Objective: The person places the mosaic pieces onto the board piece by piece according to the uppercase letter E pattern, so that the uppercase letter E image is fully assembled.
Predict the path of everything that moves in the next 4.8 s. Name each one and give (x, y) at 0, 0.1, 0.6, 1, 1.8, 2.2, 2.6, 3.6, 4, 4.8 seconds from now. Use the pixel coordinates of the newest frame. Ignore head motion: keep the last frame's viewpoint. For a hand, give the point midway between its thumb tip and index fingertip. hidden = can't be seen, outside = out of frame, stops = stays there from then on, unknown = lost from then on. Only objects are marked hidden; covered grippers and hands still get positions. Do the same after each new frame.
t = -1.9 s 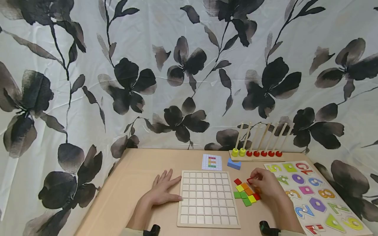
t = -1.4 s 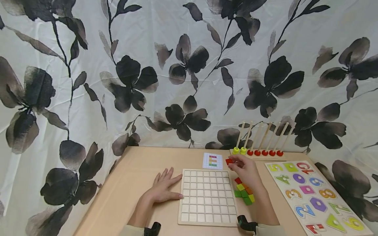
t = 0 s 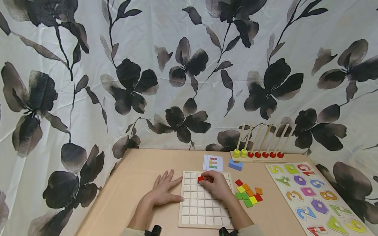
red square mosaic tile: (239, 183) (239, 183) (239, 183) (239, 183) (239, 183) (239, 183) (239, 183) (241, 178) (234, 169) (221, 167)
right hand: (199, 180) (199, 181) (199, 182) (199, 182) (226, 168) (240, 167) (239, 176) (238, 179) (234, 166) (221, 167)

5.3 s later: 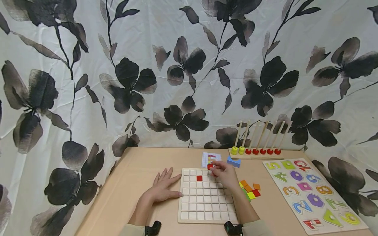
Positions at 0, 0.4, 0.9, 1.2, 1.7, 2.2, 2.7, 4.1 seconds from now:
red square mosaic tile: (210, 167) (208, 170) (207, 174) (206, 175) (205, 177) stops
right hand: (210, 167) (208, 170) (206, 174) (205, 176) (204, 178) (205, 178) (216, 166) (238, 173)

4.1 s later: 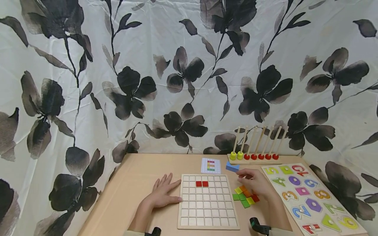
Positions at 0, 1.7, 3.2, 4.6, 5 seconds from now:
red square mosaic tile: (255, 198) (255, 197) (232, 172) (213, 181) (212, 183)
right hand: (237, 178) (254, 200) (233, 171) (212, 182) (211, 183)

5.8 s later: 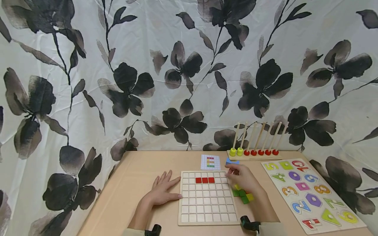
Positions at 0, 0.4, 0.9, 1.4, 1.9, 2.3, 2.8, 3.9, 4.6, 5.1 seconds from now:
yellow square mosaic tile: (237, 187) (237, 187) (237, 187) (237, 187) (238, 186) (237, 185) (232, 182) (209, 176) (200, 181) (199, 186)
right hand: (225, 172) (234, 180) (237, 188) (237, 188) (238, 187) (238, 187) (232, 181) (208, 177) (200, 182) (198, 186)

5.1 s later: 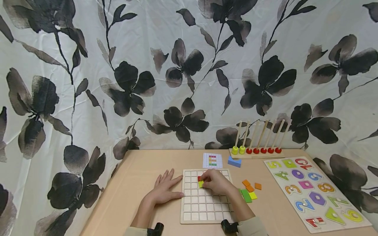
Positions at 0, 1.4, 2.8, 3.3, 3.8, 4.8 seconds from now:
orange square mosaic tile: (246, 183) (246, 183) (246, 183) (246, 183) (246, 183) (235, 171)
right hand: (200, 185) (210, 172) (238, 180) (244, 182) (245, 184) (233, 171)

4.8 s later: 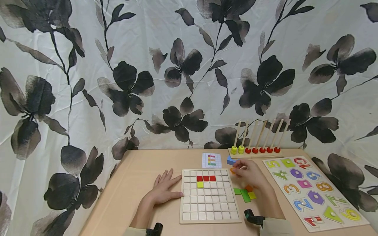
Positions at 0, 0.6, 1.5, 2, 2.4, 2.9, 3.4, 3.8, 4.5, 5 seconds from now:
orange square mosaic tile: (234, 170) (222, 167) (202, 186) (200, 190) stops
right hand: (232, 170) (221, 169) (202, 188) (200, 193) (200, 193) (205, 180) (214, 175) (222, 175) (240, 176) (248, 187)

